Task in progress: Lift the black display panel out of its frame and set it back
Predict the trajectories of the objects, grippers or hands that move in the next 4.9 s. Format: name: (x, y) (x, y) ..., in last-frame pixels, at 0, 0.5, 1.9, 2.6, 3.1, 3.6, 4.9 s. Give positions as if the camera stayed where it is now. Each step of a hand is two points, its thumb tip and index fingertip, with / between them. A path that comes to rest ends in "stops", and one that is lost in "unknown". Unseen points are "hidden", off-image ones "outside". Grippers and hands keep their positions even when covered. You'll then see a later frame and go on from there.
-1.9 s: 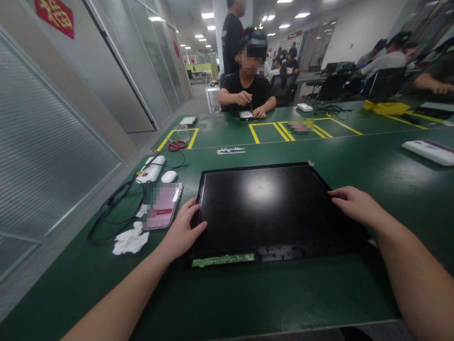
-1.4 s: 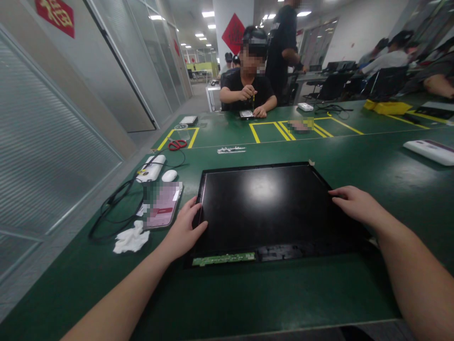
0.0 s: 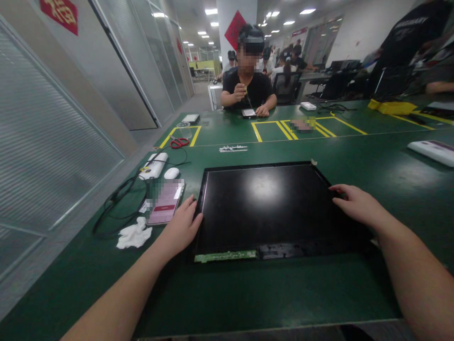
left hand: (201, 213)/(201, 204) (199, 213)/(203, 205) (205, 208)/(198, 196) (207, 210)/(206, 193) (197, 220)/(211, 191) (204, 211)/(208, 193) (204, 214)/(205, 184)
right hand: (333, 197)/(328, 191) (332, 198)/(327, 192) (331, 197)/(329, 193) (331, 197)/(328, 193) (331, 197)/(327, 193) (329, 196)/(326, 195) (329, 186)/(327, 193)

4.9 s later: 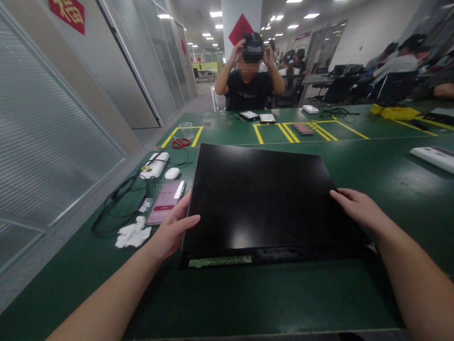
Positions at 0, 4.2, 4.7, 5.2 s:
black display panel: (267, 194) hidden hidden (344, 170)
left hand: (203, 215)/(205, 185) (214, 222)/(221, 209) (213, 220)/(222, 209) (204, 203)/(208, 197)

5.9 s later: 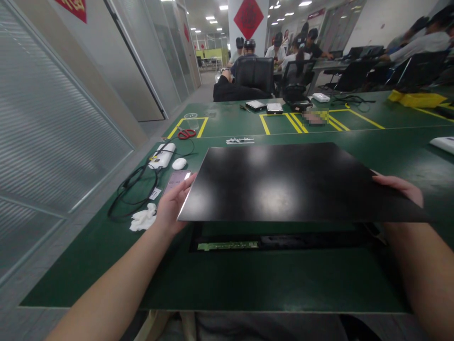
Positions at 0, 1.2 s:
black display panel: (282, 179) (265, 191)
left hand: (189, 182)/(200, 174) (198, 189)/(200, 173)
right hand: (371, 180)/(369, 176) (349, 182)/(348, 176)

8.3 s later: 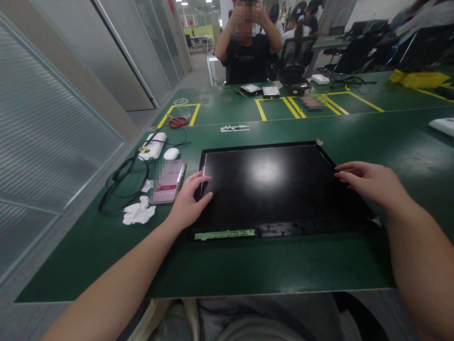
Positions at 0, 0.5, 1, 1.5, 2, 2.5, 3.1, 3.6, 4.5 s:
left hand: (210, 192)/(211, 180) (207, 193)/(207, 180) (213, 198)/(206, 178) (217, 205)/(210, 181) (221, 224)/(230, 204) (221, 222)/(231, 207) (221, 222)/(231, 211) (218, 223)/(229, 210) (213, 222)/(228, 213)

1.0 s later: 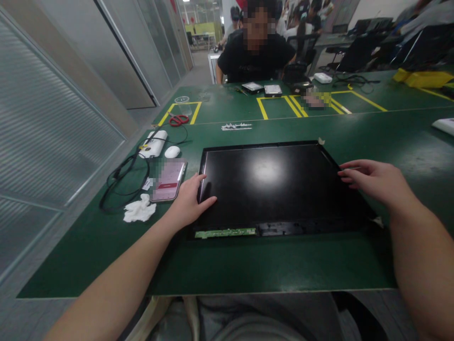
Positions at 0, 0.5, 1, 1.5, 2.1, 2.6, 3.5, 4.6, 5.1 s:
left hand: (214, 197)/(207, 177) (218, 204)/(211, 180) (222, 223)/(231, 203) (222, 221)/(232, 206) (222, 221)/(232, 209) (219, 221)/(230, 209) (214, 221)/(228, 211) (210, 194)/(206, 176) (201, 190)/(206, 178)

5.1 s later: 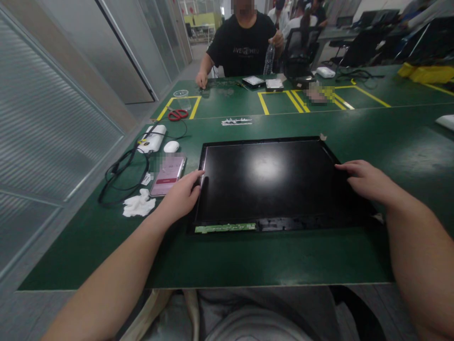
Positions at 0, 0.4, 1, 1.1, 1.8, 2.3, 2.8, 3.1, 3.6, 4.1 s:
left hand: (200, 186)/(206, 173) (199, 186)/(206, 175) (198, 180)/(194, 167) (198, 181)/(194, 169) (201, 177)/(192, 166) (208, 179)/(198, 169) unknown
right hand: (349, 180)/(333, 169) (347, 178)/(333, 169) (347, 178)/(334, 168) (347, 178)/(334, 168) (344, 177)/(333, 169) (343, 177)/(334, 169) (340, 176)/(333, 170) (339, 176)/(332, 170) (339, 176)/(333, 169) (339, 168)/(337, 165)

